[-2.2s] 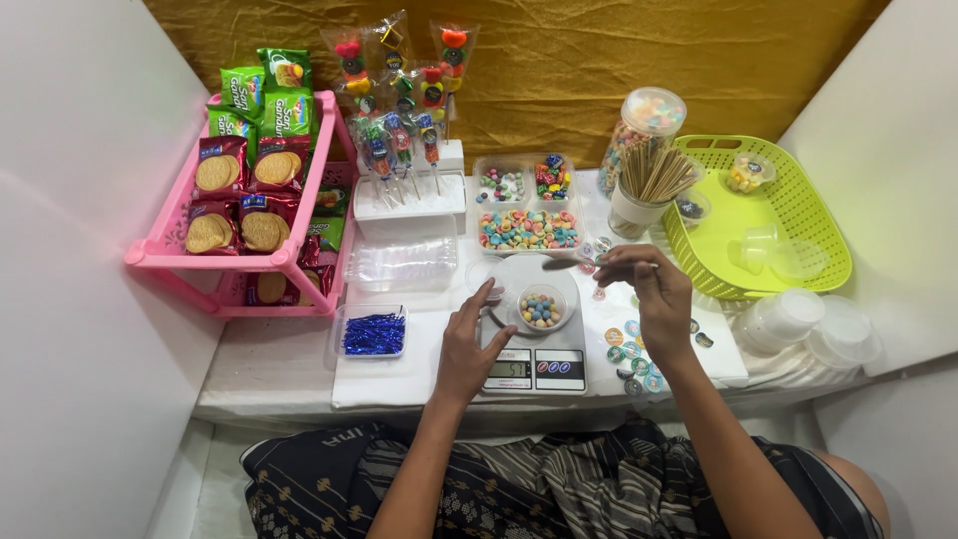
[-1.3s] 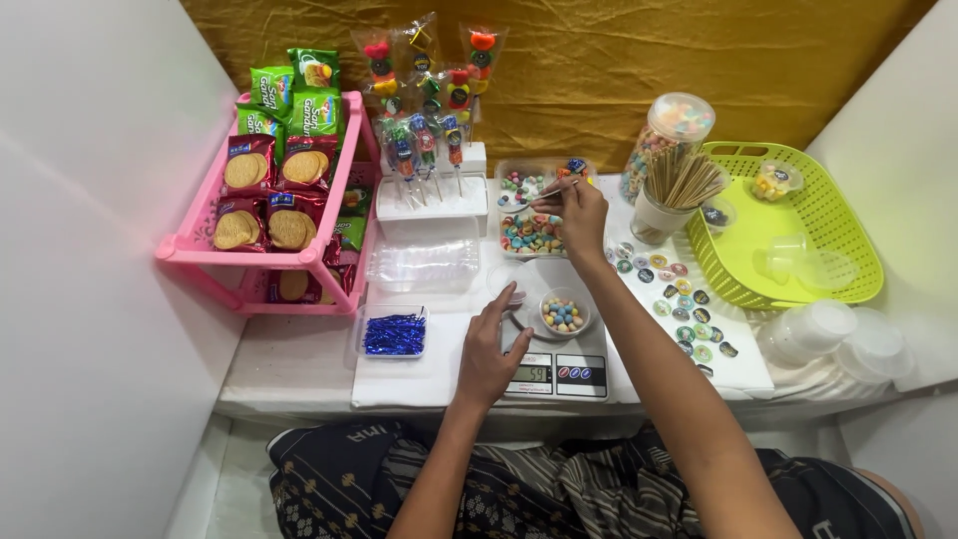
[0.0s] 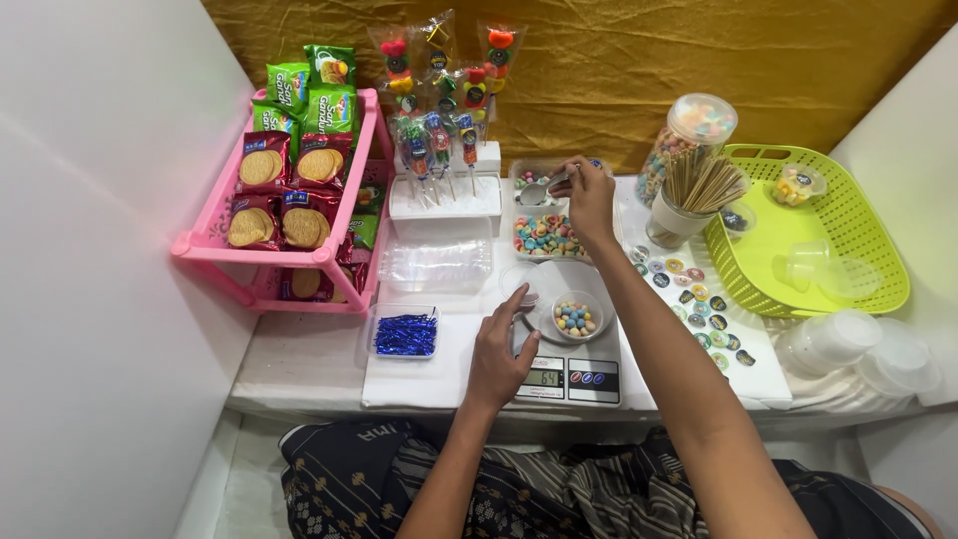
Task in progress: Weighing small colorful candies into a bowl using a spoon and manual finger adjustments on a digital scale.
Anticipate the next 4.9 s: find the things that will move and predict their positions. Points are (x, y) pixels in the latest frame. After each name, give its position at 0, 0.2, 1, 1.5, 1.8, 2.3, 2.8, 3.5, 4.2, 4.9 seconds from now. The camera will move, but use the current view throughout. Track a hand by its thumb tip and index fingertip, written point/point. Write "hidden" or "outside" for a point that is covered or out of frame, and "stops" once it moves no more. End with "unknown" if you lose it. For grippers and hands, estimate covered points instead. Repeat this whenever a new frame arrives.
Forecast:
small clear plastic spoon: (545, 187) (539, 187) (542, 177) (524, 173) (538, 177) (523, 162) (535, 176) (556, 180) (582, 190) (562, 171)
right hand: (572, 160)/(553, 173) (561, 158)/(543, 174) (560, 145)/(547, 161) (526, 141)/(528, 164) (543, 134)/(538, 162) (521, 154)/(525, 159) (543, 146)/(535, 168) (593, 161)/(574, 167) (629, 169)/(609, 174) (581, 162)/(562, 161)

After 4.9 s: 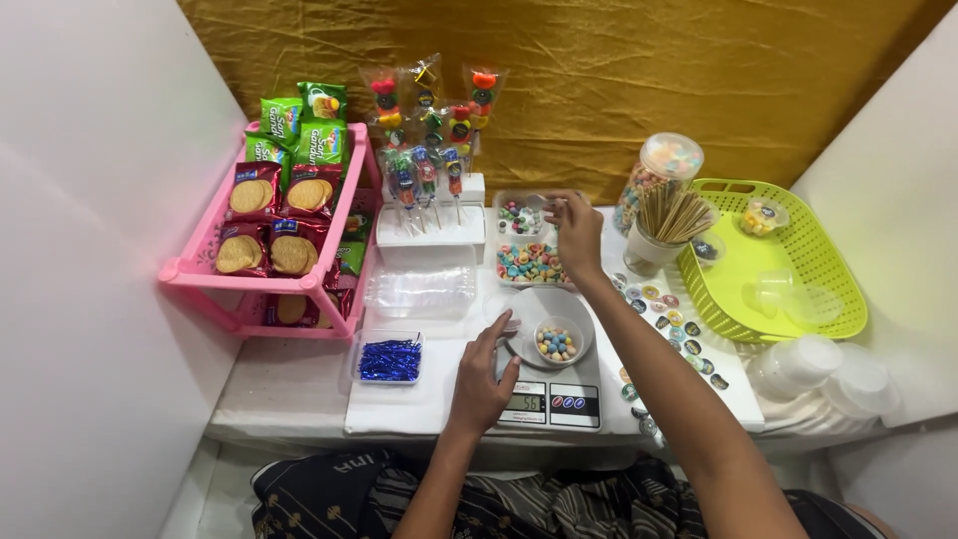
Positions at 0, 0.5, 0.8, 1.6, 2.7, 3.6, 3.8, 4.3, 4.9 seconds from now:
small clear plastic spoon: (545, 207) (518, 240) (525, 236) (602, 303) (579, 253) (526, 209) stops
right hand: (562, 198)/(545, 198) (525, 214)/(521, 229) (547, 204)/(529, 219) (656, 284)/(625, 293) (606, 257)/(585, 248) (546, 186)/(530, 195) (540, 188)/(528, 201) (546, 192)/(529, 200) (537, 186)/(527, 197)

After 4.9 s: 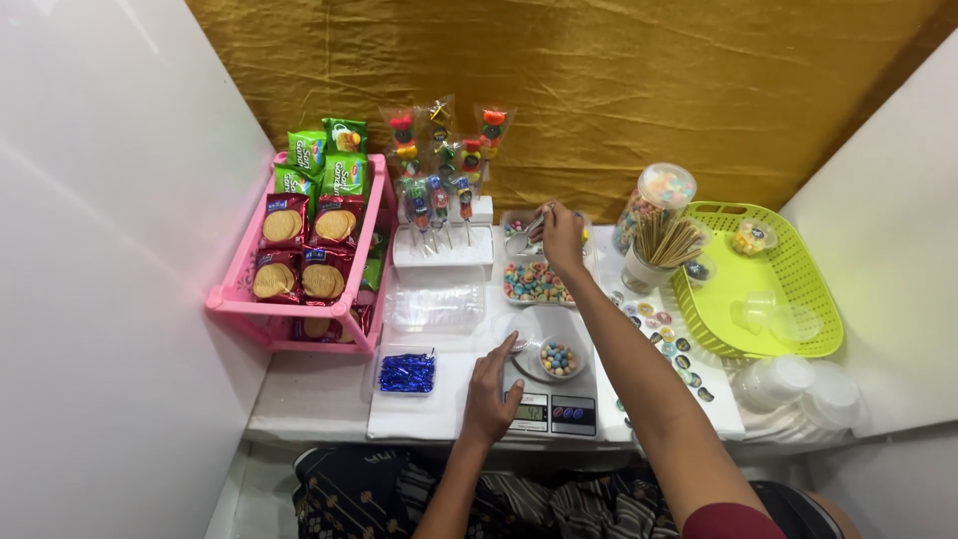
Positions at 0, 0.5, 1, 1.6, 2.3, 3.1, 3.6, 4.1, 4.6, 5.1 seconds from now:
small clear plastic spoon: (530, 232) (531, 231) (539, 233) (535, 232) (529, 228) (615, 314) (600, 340) (639, 315) (611, 318) (619, 317)
right hand: (545, 206)/(535, 217) (543, 210)/(533, 223) (558, 216)/(545, 225) (540, 218)/(534, 227) (555, 210)/(544, 215) (663, 301)/(635, 307) (623, 340)/(604, 339) (689, 338)/(666, 323) (638, 349)/(618, 327) (648, 356)/(629, 332)

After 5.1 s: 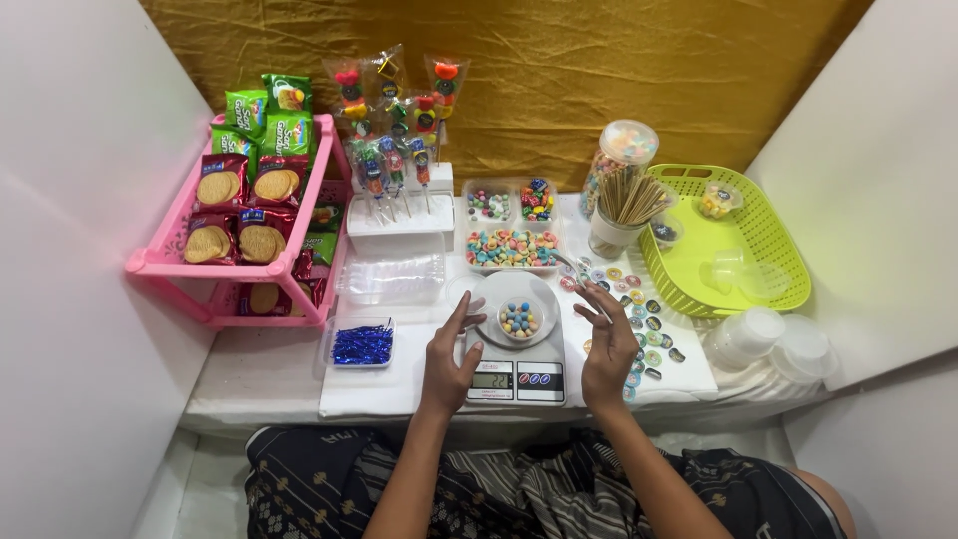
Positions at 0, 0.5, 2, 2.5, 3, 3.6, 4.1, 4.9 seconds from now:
small clear plastic spoon: (572, 265) (563, 279) (505, 214) (500, 207) stops
left hand: (482, 346)/(470, 290) (481, 345)/(464, 288) (485, 345)/(449, 286) (461, 328)/(440, 285) (459, 328)/(436, 285) (464, 326)/(437, 283) (470, 332)/(433, 283) (459, 326)/(427, 283)
right hand: (604, 308)/(586, 286) (573, 321)/(560, 292) (527, 225)/(515, 209) (576, 324)/(568, 299) (591, 314)/(583, 289) (566, 314)/(570, 280) (538, 328)/(551, 281) (531, 329)/(552, 281)

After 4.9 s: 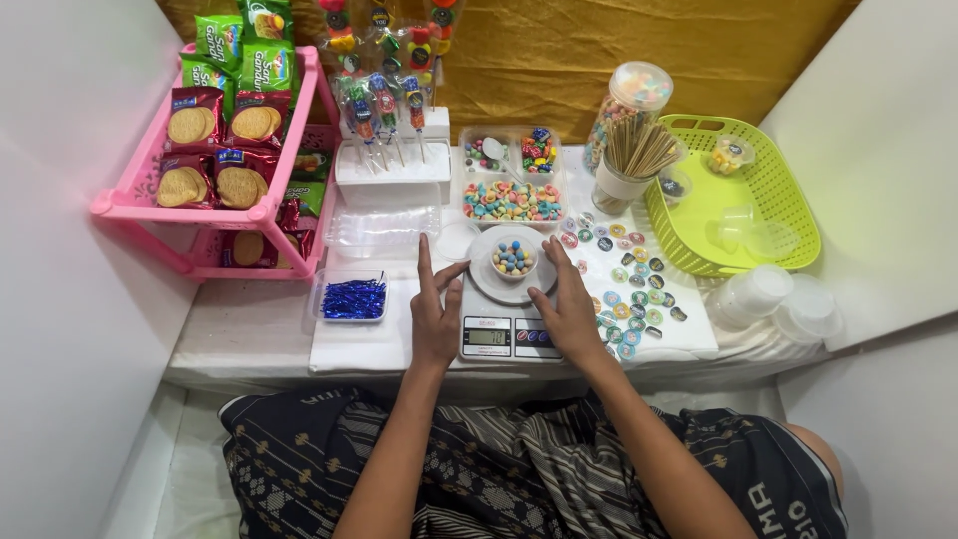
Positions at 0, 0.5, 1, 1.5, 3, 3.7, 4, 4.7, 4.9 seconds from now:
small clear lidded candy cup: (513, 259) (513, 259) (513, 259) (513, 259) (505, 302) (510, 308) (512, 292) (505, 277) (504, 275)
left hand: (456, 281)/(423, 236) (455, 282)/(423, 237) (446, 282)/(417, 238) (440, 283)/(414, 239) (504, 313)/(497, 285) (512, 321)/(504, 294) (504, 304)/(507, 286) (507, 306)/(511, 278) (505, 307)/(510, 278)
right hand: (529, 287)/(553, 238) (531, 288)/(554, 238) (610, 267)/(608, 220) (638, 267)/(625, 226) (500, 319)/(508, 278) (516, 316)/(511, 288) (514, 309)/(509, 274) (643, 261)/(623, 244) (635, 259)/(618, 245)

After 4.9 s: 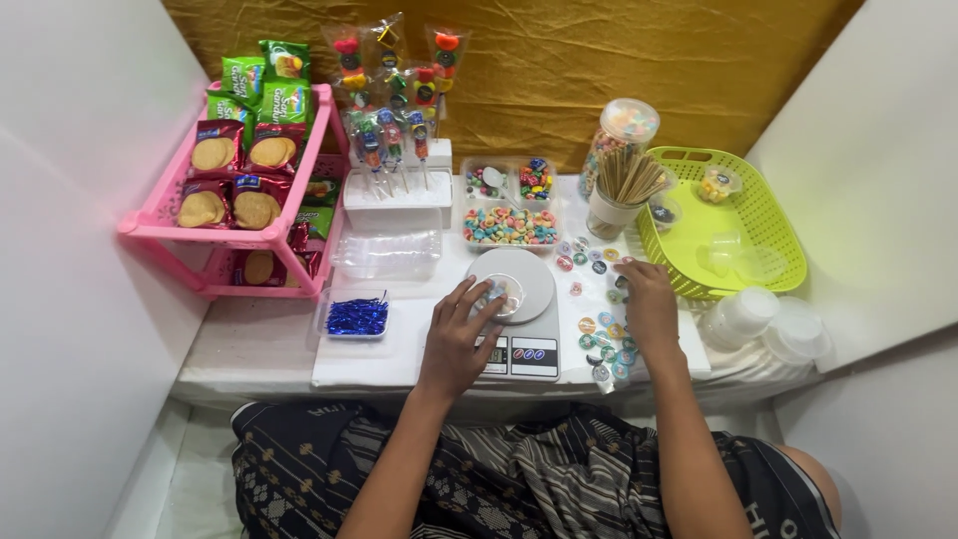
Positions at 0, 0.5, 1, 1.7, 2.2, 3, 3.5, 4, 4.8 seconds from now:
small clear lidded candy cup: (501, 295) (499, 296) (502, 296) (504, 295) (507, 291) (522, 313) (520, 311) (519, 307) (518, 301)
small round dark sticker: hidden hidden hidden (619, 285) (551, 295) (527, 308) (523, 305) (525, 303) (523, 296)
left hand: (501, 325)/(507, 297) (498, 324)/(507, 296) (498, 324)/(507, 297) (501, 332)/(499, 294) (499, 330)/(497, 287) (513, 353)/(510, 312) stops
right hand: (630, 281)/(612, 267) (641, 284)/(624, 273) (627, 283)/(615, 275) (627, 288)/(626, 282) (554, 291)/(548, 287) (529, 298)/(519, 294) stops

